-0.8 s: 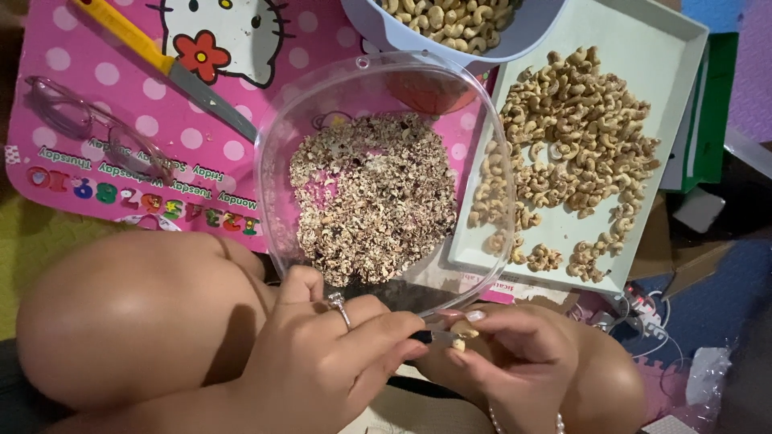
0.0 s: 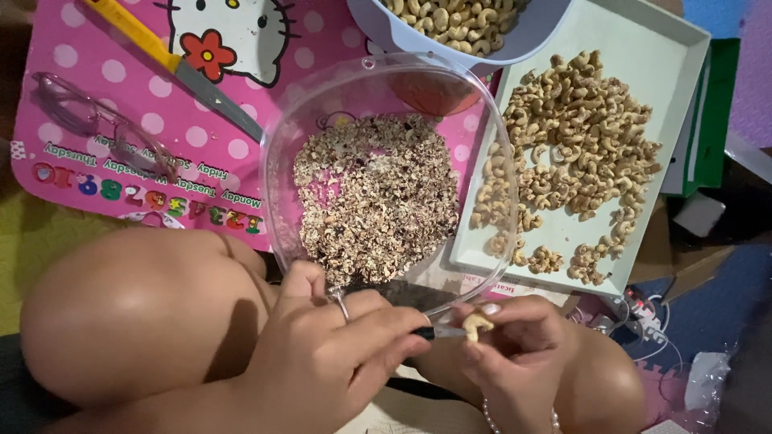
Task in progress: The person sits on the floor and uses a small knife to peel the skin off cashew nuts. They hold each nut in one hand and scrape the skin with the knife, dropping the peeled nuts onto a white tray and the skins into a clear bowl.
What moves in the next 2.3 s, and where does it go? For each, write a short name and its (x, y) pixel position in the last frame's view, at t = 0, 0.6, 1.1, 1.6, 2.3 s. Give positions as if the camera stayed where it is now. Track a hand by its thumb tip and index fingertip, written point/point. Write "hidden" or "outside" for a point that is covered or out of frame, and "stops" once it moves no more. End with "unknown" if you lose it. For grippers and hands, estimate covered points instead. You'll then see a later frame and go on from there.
small black-handled knife: (435, 333) (429, 313) (434, 318) (432, 313) (425, 317)
cashew nut: (475, 324) (460, 310) (457, 316) (457, 312) (446, 304)
left hand: (424, 337)/(422, 323) (421, 325)/(419, 308) (421, 322)/(418, 302) (429, 322)/(419, 297) (411, 320)/(415, 301)
right hand: (460, 341)/(488, 319) (459, 318)/(489, 313) (456, 327)/(490, 326) (457, 324)/(488, 323) (454, 318)/(461, 286)

